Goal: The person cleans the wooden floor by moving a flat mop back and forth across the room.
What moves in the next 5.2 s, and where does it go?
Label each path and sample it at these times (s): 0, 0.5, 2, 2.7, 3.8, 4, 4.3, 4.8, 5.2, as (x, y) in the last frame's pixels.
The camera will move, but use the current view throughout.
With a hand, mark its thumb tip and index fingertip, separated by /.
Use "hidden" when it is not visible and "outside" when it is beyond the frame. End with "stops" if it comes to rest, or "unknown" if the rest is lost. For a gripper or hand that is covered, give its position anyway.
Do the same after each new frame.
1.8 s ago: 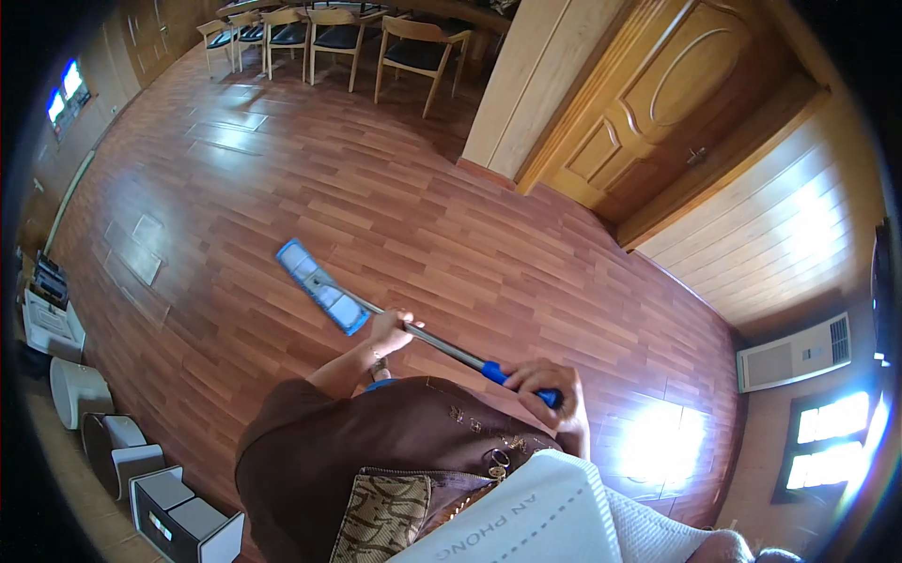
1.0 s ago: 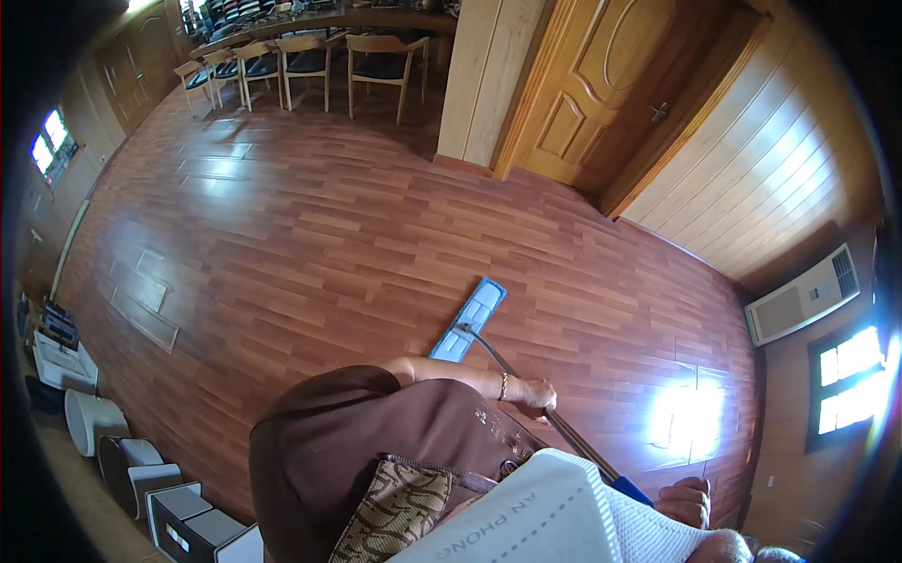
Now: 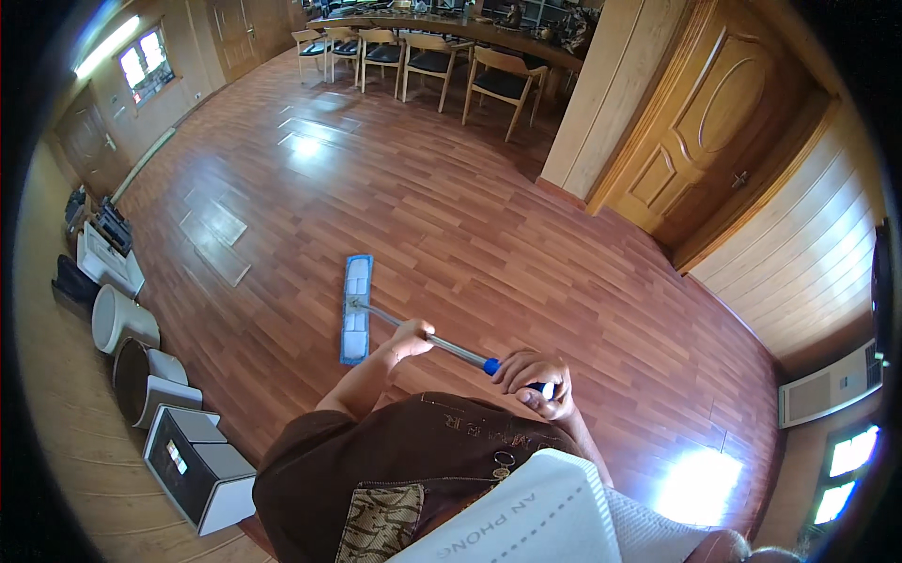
blue flat mop with metal handle: (416, 334) (377, 376) (560, 437) (456, 457) (370, 506) (370, 503) (409, 485) (483, 383) (552, 412)
left hand: (432, 341)/(425, 341) (398, 366)/(391, 373) (573, 432)/(565, 428) (479, 421)/(463, 425) outside outside outside (358, 507)/(363, 482) (439, 378)/(449, 360)
right hand: (524, 399)/(518, 394) (509, 395)/(511, 394) (646, 550)/(645, 540) outside/(571, 559) (373, 491)/(370, 480) (372, 478)/(370, 473) (398, 458)/(394, 454) (451, 385)/(453, 382) (515, 412)/(520, 409)

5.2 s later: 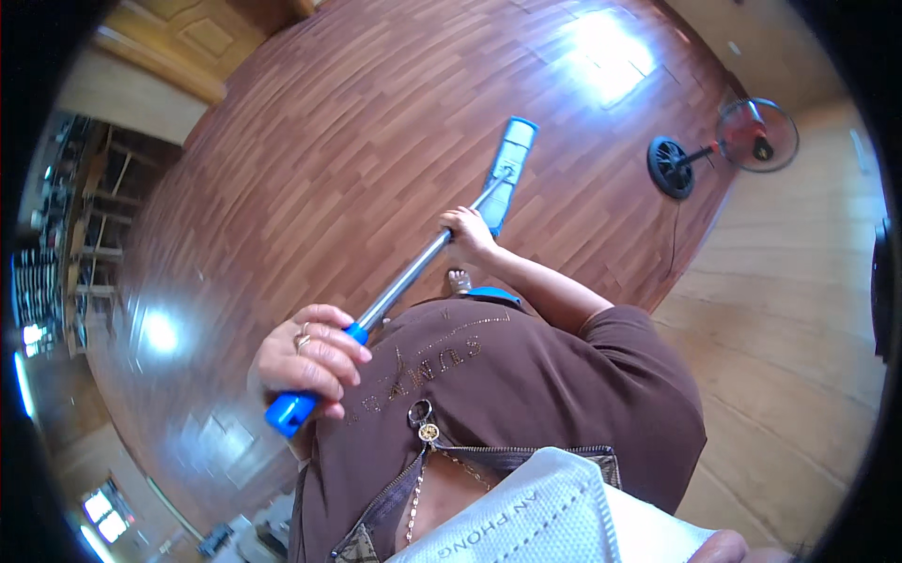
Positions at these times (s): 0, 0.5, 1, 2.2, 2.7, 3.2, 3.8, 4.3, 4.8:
blue flat mop with metal handle: (454, 229) (533, 252) (529, 237) (381, 357) (401, 418) (385, 300) (519, 219) (536, 236) (473, 179)
left hand: (352, 417)/(337, 393) (437, 295)/(431, 276) (445, 299)/(434, 285) (530, 491)/(479, 504) outside (447, 515)/(394, 491) (478, 317)/(473, 298) (491, 303)/(488, 290) (444, 266)/(434, 251)
right hand: (444, 243)/(443, 237) (520, 242)/(532, 247) (525, 232)/(522, 219) (393, 358)/(385, 363) (423, 408)/(415, 417) (394, 307)/(385, 304) (515, 215)/(511, 205) (533, 223)/(544, 229) (474, 177)/(476, 174)

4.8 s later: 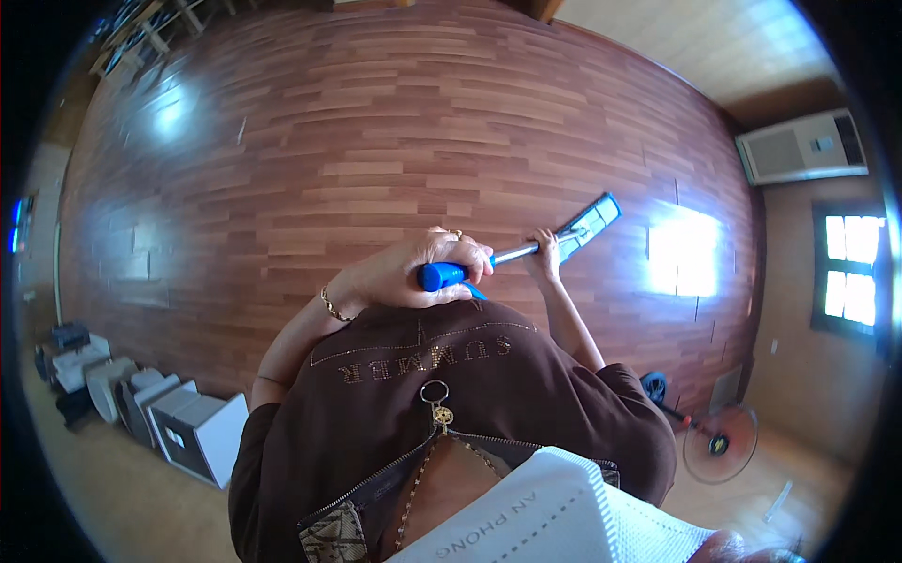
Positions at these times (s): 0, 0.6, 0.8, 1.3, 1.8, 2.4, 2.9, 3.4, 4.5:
blue flat mop with metal handle: (530, 249) (375, 218) (320, 268) (292, 433) (318, 457) (334, 313) (473, 249) (554, 255) (421, 187)
left hand: (470, 298)/(475, 281) (381, 344)/(370, 338) (366, 387)/(352, 391) (358, 514)/(339, 529) outside (355, 484)/(320, 464) (393, 346)/(400, 317) (513, 285)/(524, 266) (463, 256)/(451, 242)
right hand: (522, 243)/(526, 242) (374, 222)/(382, 213) (332, 267)/(331, 259) (320, 402)/(315, 402) (345, 429)/(342, 427) (355, 302)/(352, 296) (466, 250)/(470, 237) (544, 247)/(547, 241) (415, 201)/(410, 156)

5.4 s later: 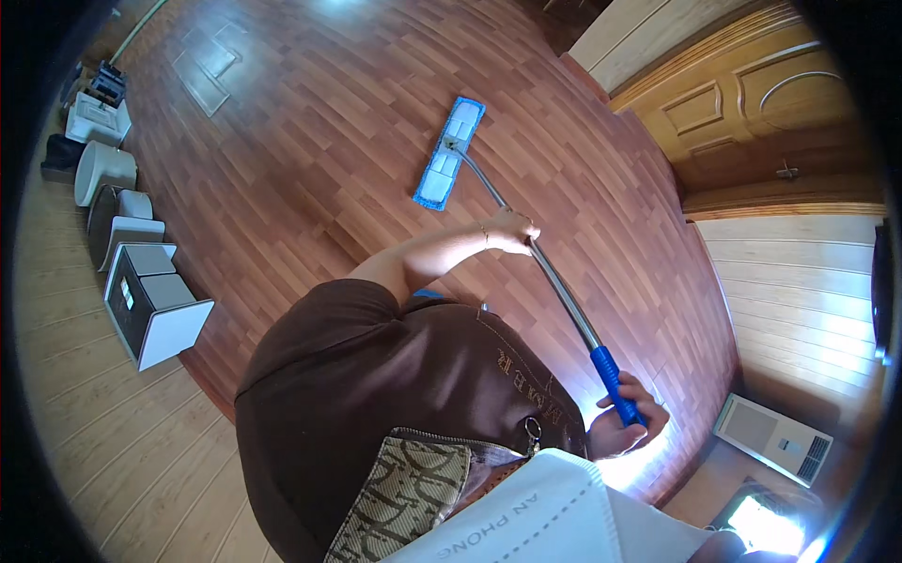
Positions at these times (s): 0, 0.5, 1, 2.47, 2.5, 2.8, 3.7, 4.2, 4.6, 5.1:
blue flat mop with metal handle: (521, 232) (489, 265) (383, 350) (515, 378) (522, 381) (562, 388) (415, 264) (326, 323) (336, 409) (379, 464)
left hand: (527, 254)/(525, 244) (494, 250)/(492, 247) (392, 304)/(388, 301) (511, 343)/(506, 338) (521, 349)/(516, 343) (557, 365)/(554, 360) (428, 243)/(423, 236) (337, 286)/(332, 287) (337, 357)/(335, 363) (373, 402)/(372, 410)
right hand: (642, 432)/(641, 399) (611, 419)/(611, 409) (568, 432)/(565, 429) (596, 558)/(609, 547) (591, 562)/(607, 550) outside/(607, 555) (508, 402)/(512, 396) (458, 404)/(463, 403) (471, 448)/(467, 432) (514, 502)/(502, 483)

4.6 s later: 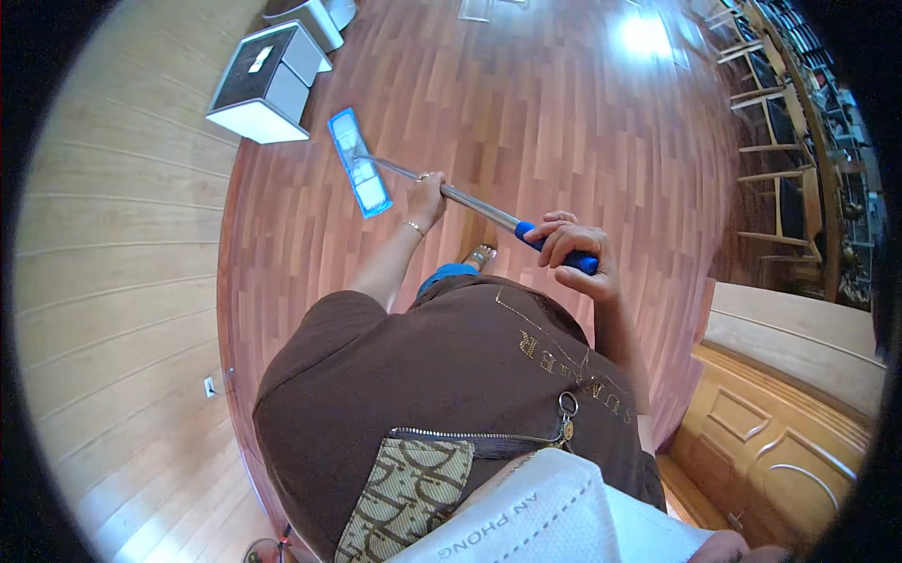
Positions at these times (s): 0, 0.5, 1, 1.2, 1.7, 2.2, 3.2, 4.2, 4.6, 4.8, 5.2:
blue flat mop with metal handle: (440, 189) (422, 246) (505, 229) (535, 217) (568, 218) (541, 207) (632, 332) (563, 376) (594, 346) (616, 336) (655, 296)
left hand: (449, 186)/(441, 187) (434, 235)/(423, 239) (515, 224)/(501, 224) (541, 218)/(527, 216) (556, 237)/(568, 203) (486, 302)/(480, 259) (640, 288)/(655, 281) (637, 332)/(644, 341) (673, 288)/(682, 293) (672, 272)/(687, 277) (670, 260)/(687, 259)
right hand: (555, 276)/(559, 268) (587, 314)/(570, 307) (608, 432)/(628, 398) (563, 420)/(593, 394) (519, 343)/(543, 310) (498, 207)/(511, 203) (592, 310)/(596, 309) (525, 380)/(526, 379) (559, 340)/(557, 347) (577, 331)/(577, 338) (627, 288)/(625, 302)

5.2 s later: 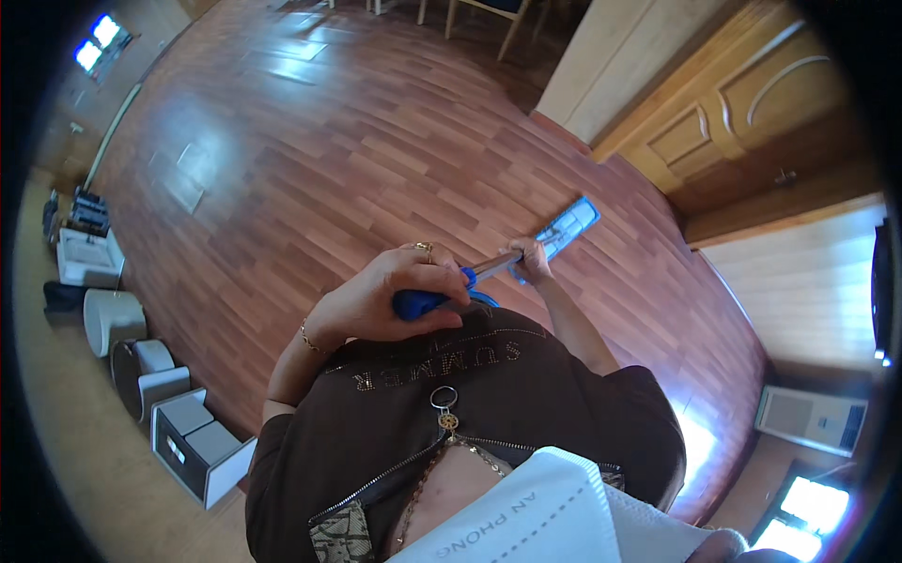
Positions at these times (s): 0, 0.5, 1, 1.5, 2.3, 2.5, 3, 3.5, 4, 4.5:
blue flat mop with metal handle: (513, 258) (420, 215) (325, 329) (330, 348) (447, 218) (486, 216) (492, 289) (483, 217) (399, 130) (320, 108)
left hand: (458, 326)/(464, 305) (427, 342)/(420, 325) (441, 461)/(392, 448) (364, 562)/(321, 525) (372, 330)/(369, 299) (372, 279)/(379, 250) (417, 271)/(430, 254) (372, 227)/(379, 204) (375, 160)/(371, 142) (302, 130)/(291, 122)
right hand: (502, 248)/(514, 256) (408, 235)/(419, 223) (347, 340)/(342, 334) (349, 360)/(349, 349) (433, 234)/(450, 230) (471, 231)/(492, 234) (507, 295)/(509, 293) (483, 234)/(485, 238) (417, 127)/(415, 131) (326, 129)/(324, 128)

